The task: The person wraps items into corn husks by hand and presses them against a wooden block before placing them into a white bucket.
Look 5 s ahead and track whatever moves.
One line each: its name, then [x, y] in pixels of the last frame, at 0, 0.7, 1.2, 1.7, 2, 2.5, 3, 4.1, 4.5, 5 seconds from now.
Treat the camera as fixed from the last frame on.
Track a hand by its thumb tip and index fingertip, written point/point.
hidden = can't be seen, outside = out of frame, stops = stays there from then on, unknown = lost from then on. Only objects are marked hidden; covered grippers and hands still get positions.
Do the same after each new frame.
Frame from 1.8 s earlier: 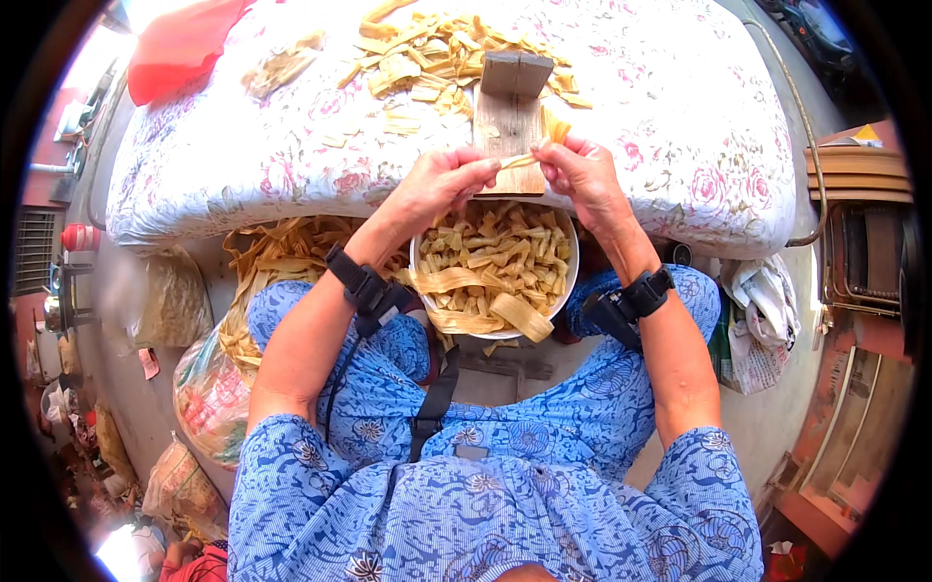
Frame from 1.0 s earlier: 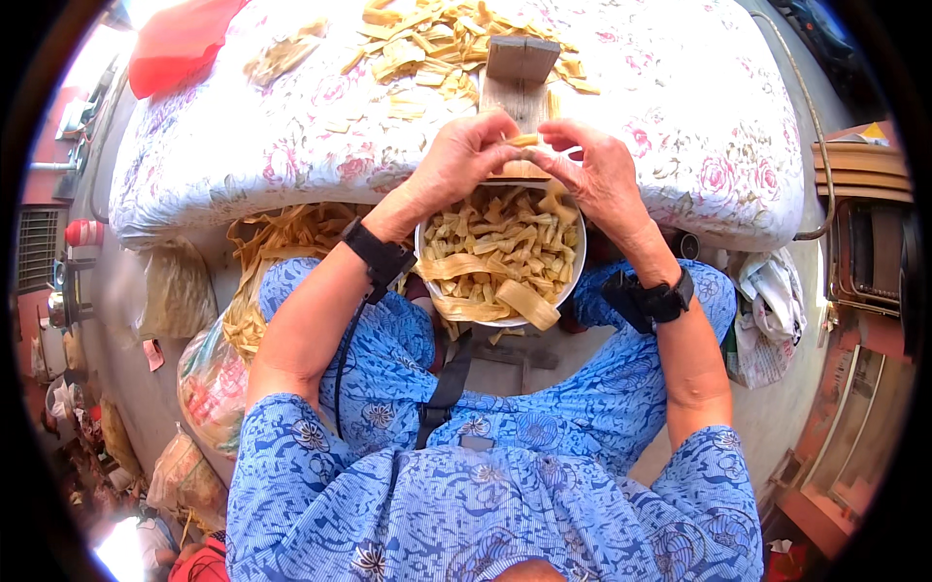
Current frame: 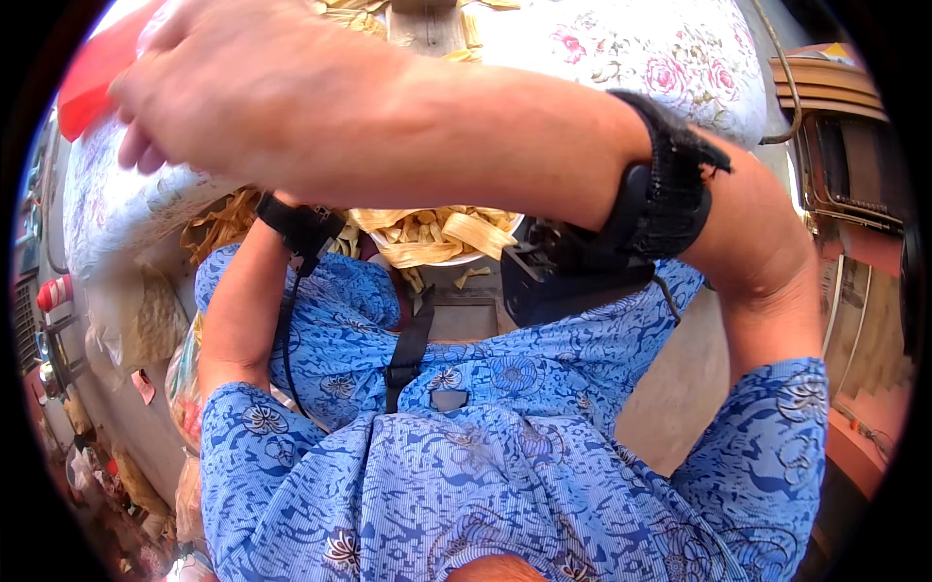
yellow husk-like strip: [462, 93] [454, 95] [435, 117] [446, 93] [444, 59] [426, 78] [445, 51] [436, 76] [468, 103] [441, 91]
left hand: [425, 88]/[425, 89] [440, 94]/[446, 83] [442, 63]/[442, 63] [458, 93]/[471, 101] [422, 49]/[445, 55] [428, 56]/[426, 59] [427, 72]/[437, 90] [437, 79]/[438, 77] [448, 104]/[451, 88] [445, 98]/[457, 114]
right hand: [138, 150]/[142, 124] [448, 58]/[457, 62] [430, 127]/[417, 159] [442, 93]/[427, 81] [442, 60]/[444, 53] [447, 54]/[441, 52] [435, 59]/[434, 61] [451, 67]/[451, 65] [449, 83]/[455, 102] [419, 83]/[412, 92]

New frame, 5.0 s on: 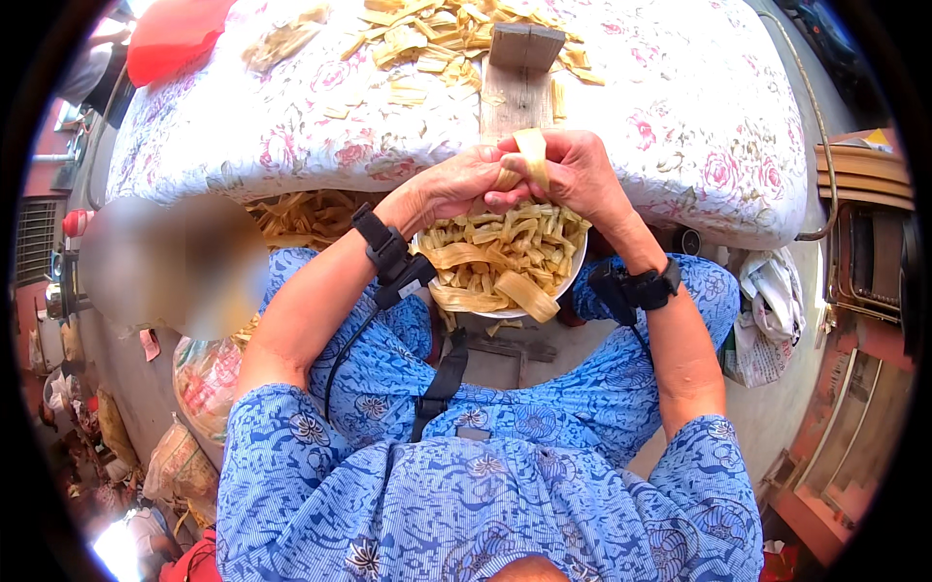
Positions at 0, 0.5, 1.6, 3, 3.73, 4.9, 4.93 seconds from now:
yellow husk-like strip: [530, 157] [531, 138] [510, 129] [510, 131] [511, 112] [507, 119] [507, 119]
left hand: [533, 164]/[539, 181] [509, 129]/[522, 135] [501, 112]/[506, 105] [508, 122]/[506, 120] [506, 115]/[509, 111] [506, 118]/[516, 125] [508, 117]/[516, 125]
right hand: [515, 146]/[503, 151] [531, 141]/[529, 136] [502, 164]/[513, 151] [515, 137]/[519, 114] [523, 128]/[525, 107] [513, 140]/[523, 140] [511, 140]/[521, 140]

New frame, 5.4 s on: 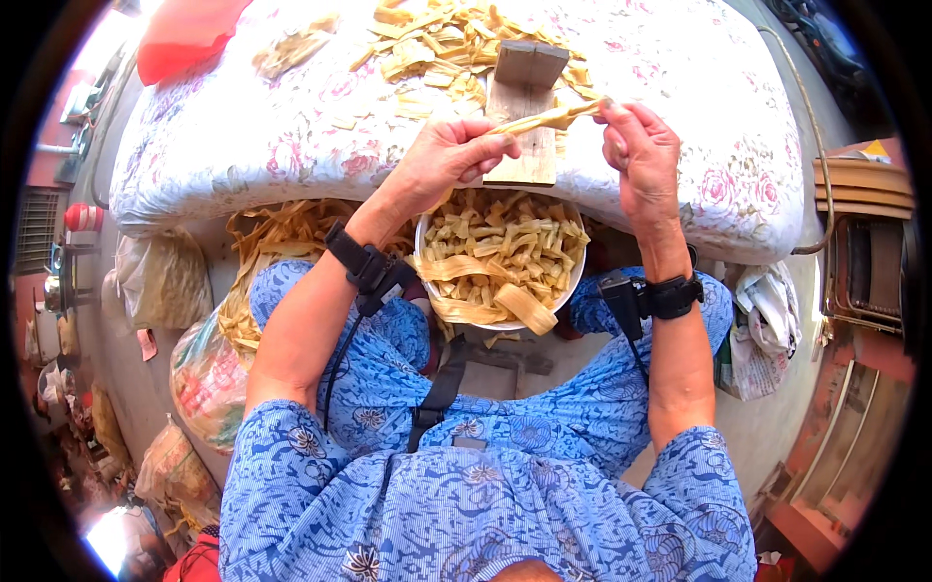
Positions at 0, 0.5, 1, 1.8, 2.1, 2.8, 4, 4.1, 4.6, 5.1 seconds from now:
yellow husk-like strip: [536, 121] [533, 140] [523, 86] [497, 93] [510, 122] [530, 199] [525, 161] [523, 163] [516, 160] [535, 154]
left hand: [508, 142]/[513, 155] [497, 145]/[491, 170] [501, 84]/[498, 100] [484, 90]/[479, 97] [493, 125]/[494, 125] [509, 158]/[506, 172] [509, 147]/[525, 153] [516, 149]/[524, 162] [511, 149]/[518, 162] [514, 166]/[517, 184]
right hand: [601, 105]/[593, 113] [540, 131]/[535, 131] [559, 81]/[559, 86] [547, 103]/[547, 109] [548, 174]/[555, 165] [517, 208]/[501, 222] [533, 169]/[534, 162] [531, 170]/[529, 165] [536, 156]/[531, 145] [528, 155]/[524, 150]

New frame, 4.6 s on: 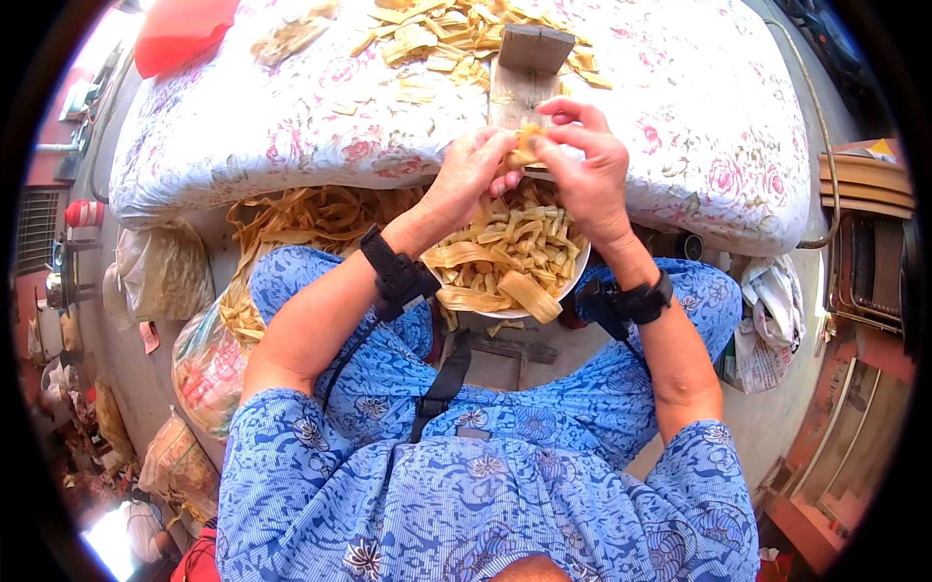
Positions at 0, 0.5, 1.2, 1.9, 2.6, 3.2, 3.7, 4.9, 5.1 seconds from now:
yellow husk-like strip: [523, 145] [542, 139] [525, 75] [431, 154] [529, 159] [533, 136] stops
left hand: [518, 134]/[525, 148] [520, 151]/[524, 170] [503, 77]/[501, 88] [547, 168]/[546, 156] [537, 164]/[539, 174] [518, 122]/[529, 126] [529, 140]/[524, 144] [531, 160]/[539, 163] [536, 149]/[546, 170]
right hand: [543, 141]/[538, 130] [535, 140]/[531, 136] [558, 71]/[562, 85] [543, 124]/[546, 149] [523, 161]/[514, 152] [533, 139]/[536, 139] [541, 147]/[537, 145] [541, 139]/[536, 145] [555, 120]/[550, 130]

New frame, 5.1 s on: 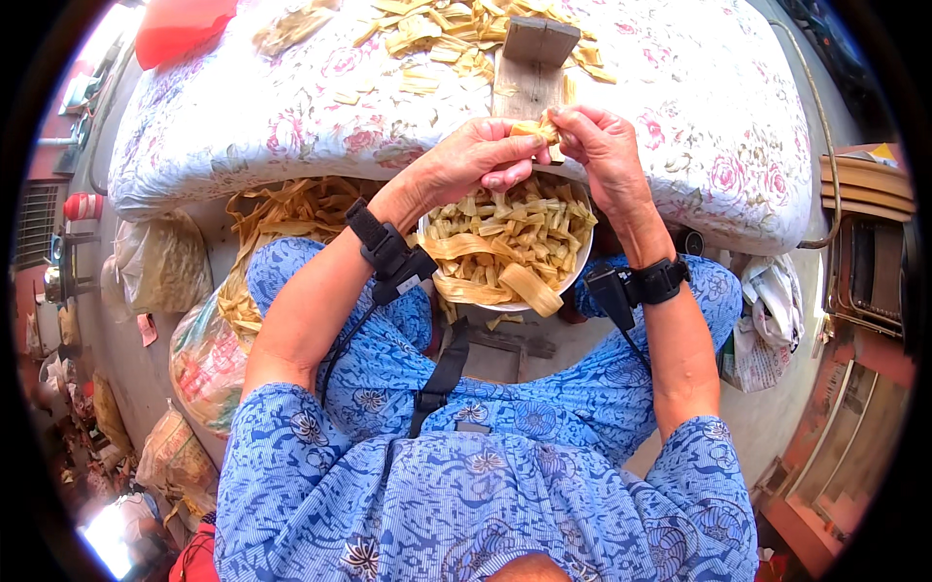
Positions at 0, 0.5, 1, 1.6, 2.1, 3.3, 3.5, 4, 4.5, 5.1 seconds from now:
yellow husk-like strip: [536, 134] [535, 134] [535, 137] [537, 67] [552, 139] hidden hidden hidden hidden hidden
long wide yellow husk-like strip: [491, 269] [491, 269] [491, 269] [491, 269] [491, 269] [525, 201] [515, 182] [494, 178] [415, 121] [526, 132]
left hand: [538, 141]/[548, 162] [511, 139]/[518, 167] [518, 139]/[520, 164] [517, 60]/[519, 65] [442, 50]/[438, 36] [472, 168]/[474, 173] [449, 143]/[455, 138] [371, 77]/[384, 46] [266, 80]/[285, 54] [495, 133]/[510, 121]
right hand: [558, 112]/[552, 122] [555, 117]/[550, 120] [556, 121]/[558, 131] [563, 66]/[562, 71] [553, 135]/[556, 151] [537, 232]/[531, 231] [534, 205]/[522, 207] [560, 165]/[510, 166] [513, 156]/[504, 164] [563, 144]/[561, 135]

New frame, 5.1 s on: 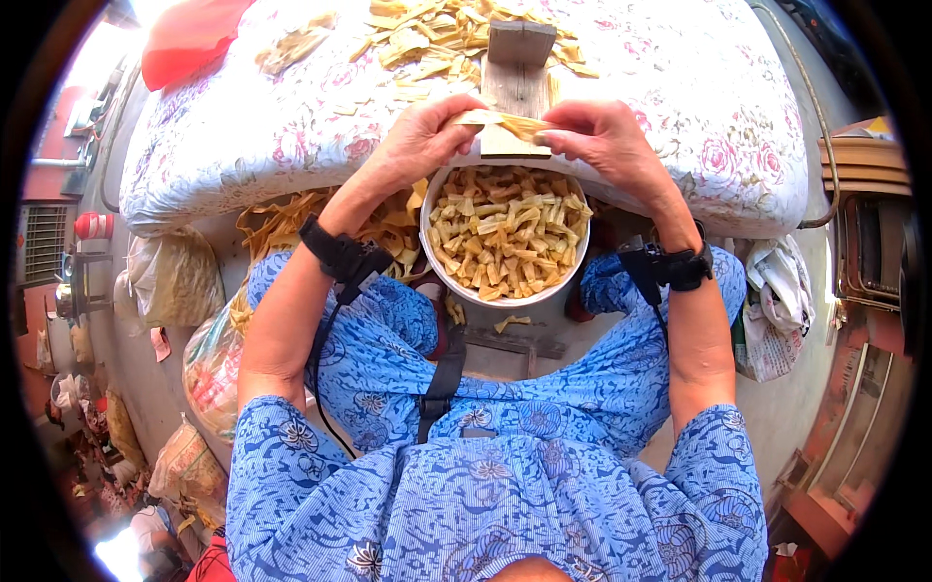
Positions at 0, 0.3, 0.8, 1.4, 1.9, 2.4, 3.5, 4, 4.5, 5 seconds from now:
long wide yellow husk-like strip: [507, 124] [524, 116] [544, 118] [523, 133] [532, 113] [522, 116] [519, 89] [511, 81] [491, 69] [530, 124]
left hand: [483, 132]/[497, 120] [510, 125]/[514, 118] [513, 128]/[516, 117] [525, 140]/[525, 141] [528, 115]/[538, 119] [531, 116]/[518, 114] [505, 99]/[504, 119] [492, 82]/[489, 91] [491, 68]/[484, 76] [525, 130]/[522, 133]
right hand: [547, 136]/[545, 129] [553, 122]/[546, 111] [560, 96]/[544, 121] [509, 134]/[497, 132] [521, 124]/[533, 112] [526, 118]/[527, 117] [552, 83]/[552, 87] [535, 90]/[541, 96] [545, 81]/[554, 89] [547, 125]/[554, 113]

